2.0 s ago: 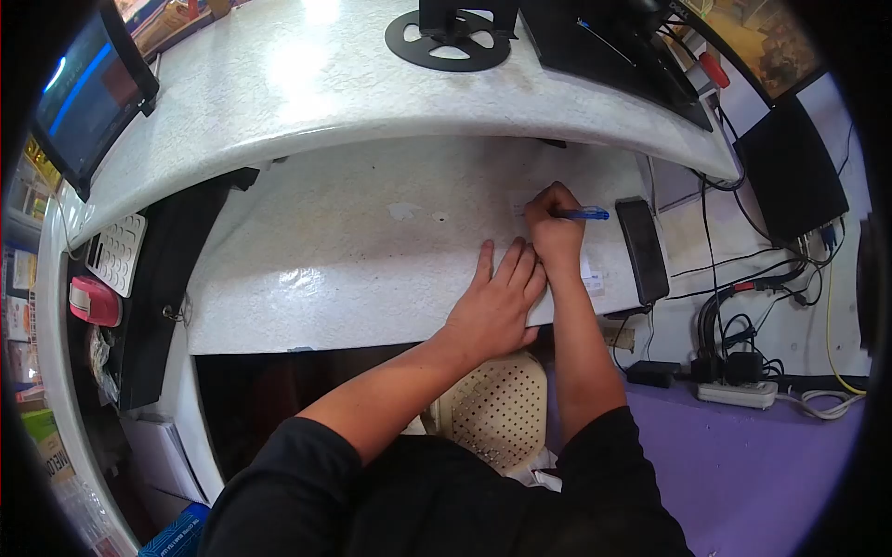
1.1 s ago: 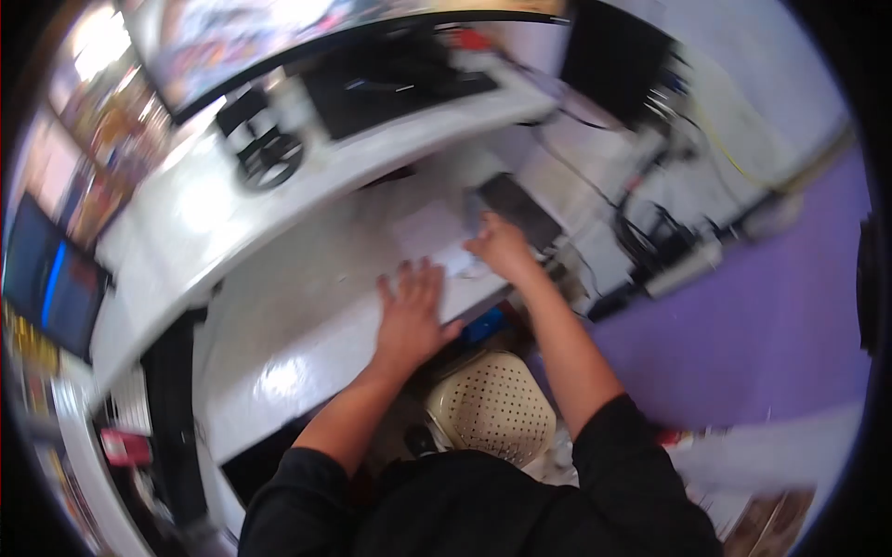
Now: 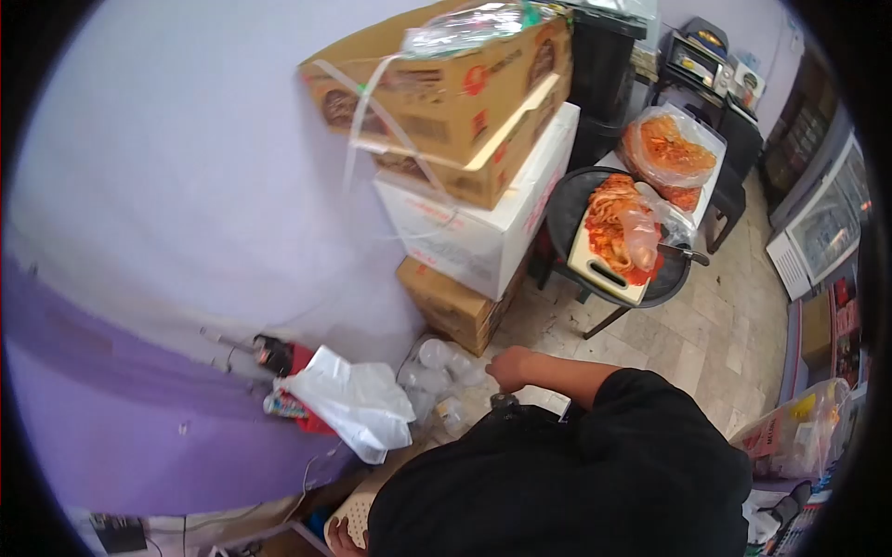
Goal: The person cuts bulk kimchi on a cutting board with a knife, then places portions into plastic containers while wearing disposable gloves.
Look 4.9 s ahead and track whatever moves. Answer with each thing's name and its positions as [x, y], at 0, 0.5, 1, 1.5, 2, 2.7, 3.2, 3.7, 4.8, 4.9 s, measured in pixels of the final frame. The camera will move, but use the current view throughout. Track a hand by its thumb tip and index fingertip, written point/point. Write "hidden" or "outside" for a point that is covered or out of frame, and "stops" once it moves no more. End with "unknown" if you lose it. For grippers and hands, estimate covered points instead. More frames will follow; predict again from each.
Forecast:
left hand: [355, 528]/[337, 517] [402, 422]/[393, 398] [443, 398]/[445, 380] [598, 314]/[595, 298] [641, 269]/[636, 266] [680, 237]/[671, 221] [678, 232]/[659, 230] [662, 218]/[653, 202] [644, 216]/[624, 217] [645, 219]/[625, 220]
right hand: [504, 387]/[497, 373] [535, 380]/[529, 365] [770, 219]/[788, 221] [679, 261]/[680, 257] [687, 294]/[685, 288] [723, 270]/[713, 263] [703, 239]/[699, 238] [705, 253]/[703, 252] [685, 239]/[676, 234] [676, 234]/[669, 226]

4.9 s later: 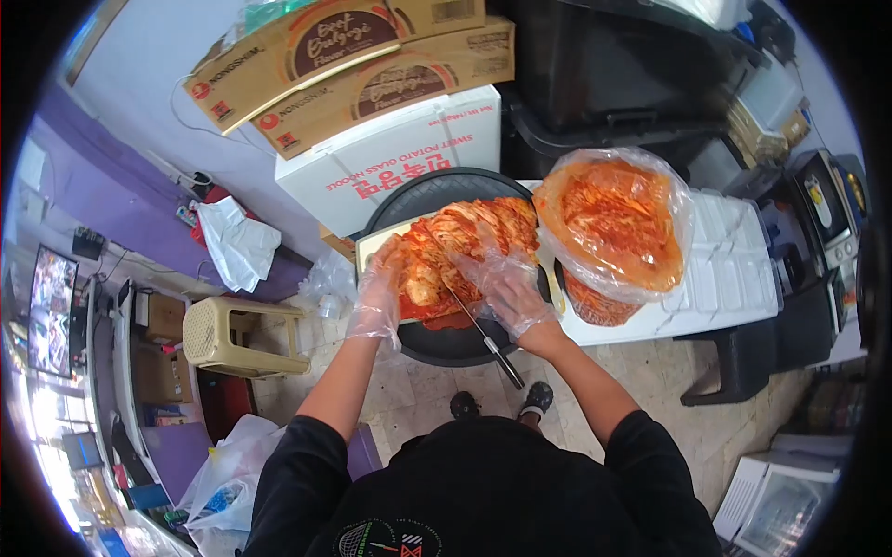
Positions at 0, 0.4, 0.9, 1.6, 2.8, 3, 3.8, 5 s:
black-handled kitchen knife: [482, 334] [482, 334] [482, 334] [482, 334] [482, 334] [474, 318] [400, 266] [452, 291]
kimchi cabbage stem end: hidden hidden hidden hidden [422, 283] [422, 279] [399, 289] [409, 284]
left hand: [397, 249]/[396, 237] [382, 261]/[381, 249] [378, 273]/[377, 260] [374, 266]/[375, 253] [413, 289]/[420, 253] [420, 295]/[407, 253] [408, 297]/[395, 279] [415, 290]/[397, 280]
right hand: [504, 317]/[490, 297] [454, 256]/[470, 206] [624, 191]/[527, 125] [674, 229]/[587, 160] [487, 348]/[501, 313] [485, 350]/[493, 324] [434, 311]/[427, 274] [489, 327]/[475, 296]

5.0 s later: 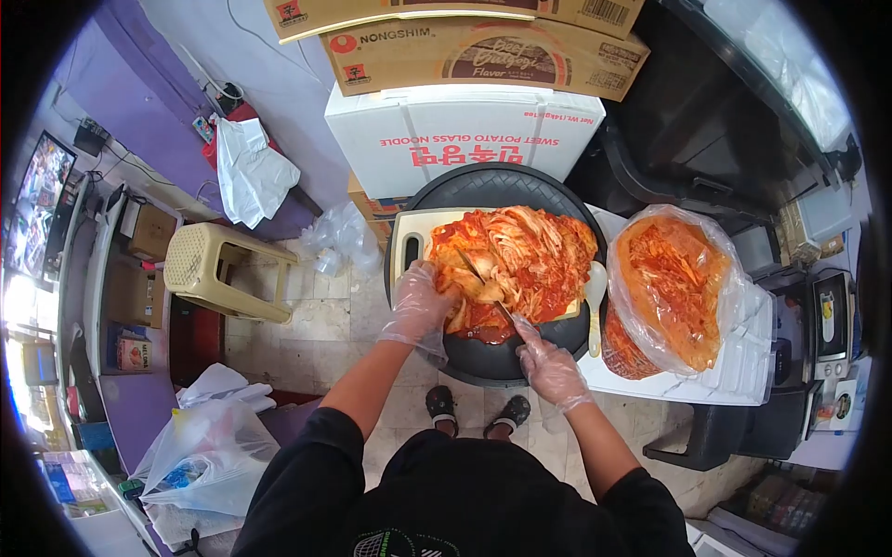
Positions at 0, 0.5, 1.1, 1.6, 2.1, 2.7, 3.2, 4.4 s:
black-handled kitchen knife: [502, 308] [515, 305] [454, 274] [471, 308] [490, 308] [460, 283] [497, 319] [463, 298]
left hand: [455, 290]/[435, 272] [444, 286]/[428, 282] [438, 300]/[434, 285] [445, 291]/[444, 288] [442, 302]/[440, 294] [441, 299]/[429, 287] [446, 294]/[432, 294] [430, 306]/[432, 290]
right hand: [525, 354]/[521, 318] [544, 349]/[541, 318] [475, 321]/[475, 283] [499, 364]/[496, 322] [516, 353]/[514, 319] [493, 322]/[484, 286] [524, 366]/[517, 333] [488, 350]/[488, 316]

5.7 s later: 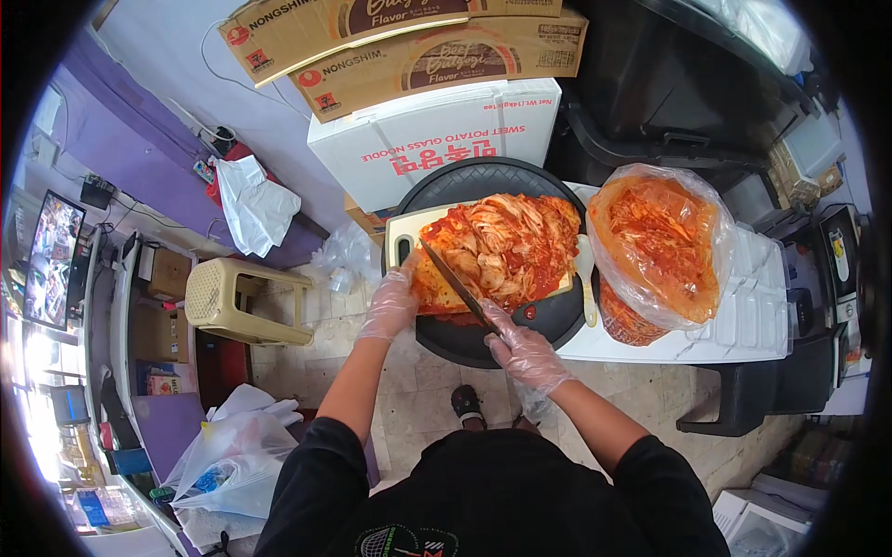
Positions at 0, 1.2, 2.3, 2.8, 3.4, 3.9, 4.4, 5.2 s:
black-handled kitchen knife: [467, 297] [459, 297] [485, 305] [466, 299] [496, 308] [506, 311] [489, 300] [492, 324]
kimchi cabbage stem end: [429, 285] [426, 286] [426, 286] [427, 293] [429, 293] [377, 342] outside hidden
left hand: [416, 285]/[411, 262] [427, 285]/[416, 276] [432, 296]/[424, 287] [433, 311]/[425, 303] [434, 298]/[422, 292] [383, 355]/[371, 334] outside [277, 412]/[265, 395]
right hand: [491, 344]/[490, 306] [489, 341]/[484, 308] [519, 357]/[511, 329] [502, 337]/[491, 301] [531, 341]/[509, 306] [518, 332]/[494, 299] [519, 318]/[487, 295] [517, 365]/[507, 324]

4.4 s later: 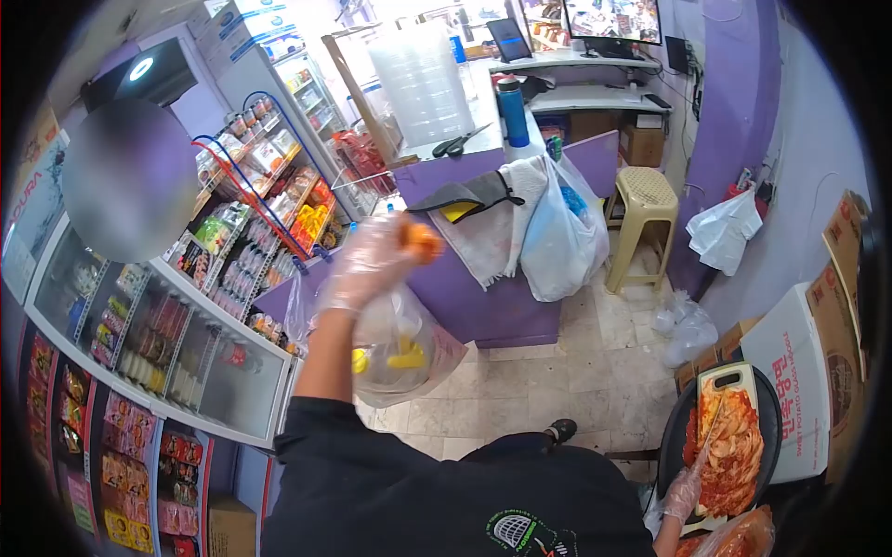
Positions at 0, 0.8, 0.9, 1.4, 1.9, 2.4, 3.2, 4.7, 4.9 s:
black-handled kitchen knife: [704, 448] [717, 446] [724, 445] [734, 447] [698, 447] [731, 476] [716, 485] [724, 488] [713, 482]
left hand: [430, 249]/[419, 244] [692, 292]/[691, 280] [733, 352]/[733, 334] [774, 449]/[781, 410] [774, 378]/[772, 353] [771, 406]/[773, 396] [734, 466]/[757, 437] [748, 453]/[755, 435] [742, 463]/[756, 441]
right hand: [686, 474]/[709, 446] [690, 468]/[712, 457] [680, 477]/[708, 461] [699, 485]/[700, 480] [668, 484]/[691, 479] [692, 503]/[715, 502] [691, 496]/[709, 499] [695, 506]/[714, 506] [689, 493]/[708, 494]

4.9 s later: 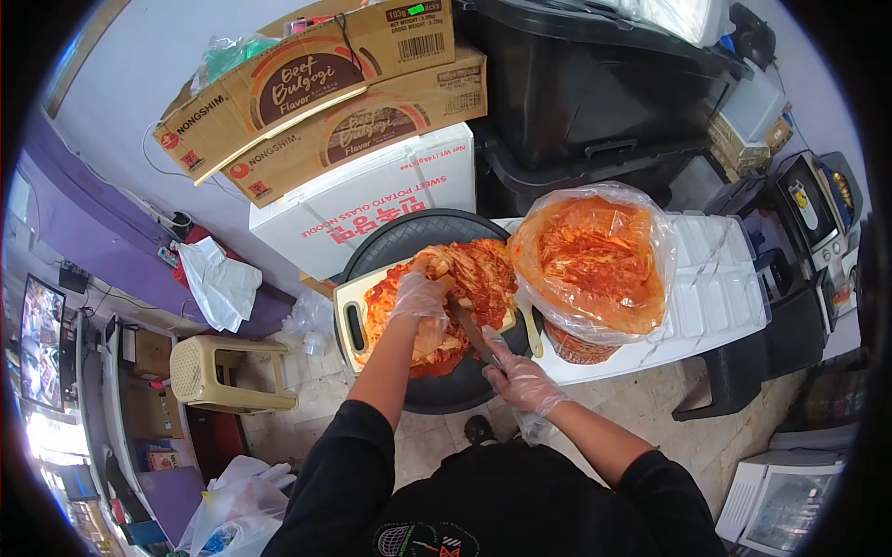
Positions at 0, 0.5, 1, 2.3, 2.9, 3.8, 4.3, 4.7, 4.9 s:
black-handled kitchen knife: [475, 337] [466, 324] [583, 304] [709, 336] [731, 340] [715, 343] [677, 319] [490, 338] [477, 336]
handful of cut kimchi: [436, 270] [408, 251] [475, 189] [663, 303] [654, 308] [663, 314] stops
left hand: [451, 281]/[424, 259] [422, 254]/[408, 230] [495, 180]/[472, 154] [668, 316]/[667, 293] [655, 322]/[653, 301] [680, 333]/[671, 314] [403, 401]/[392, 377] [387, 318]/[366, 310] [422, 319]/[390, 289]
right hand: [491, 373]/[491, 335] [496, 383]/[493, 325] [611, 384]/[618, 315] [724, 366]/[716, 342] [749, 374]/[741, 353] [734, 375]/[726, 356] [721, 367]/[712, 334] [530, 391]/[522, 355] [511, 393]/[507, 354]

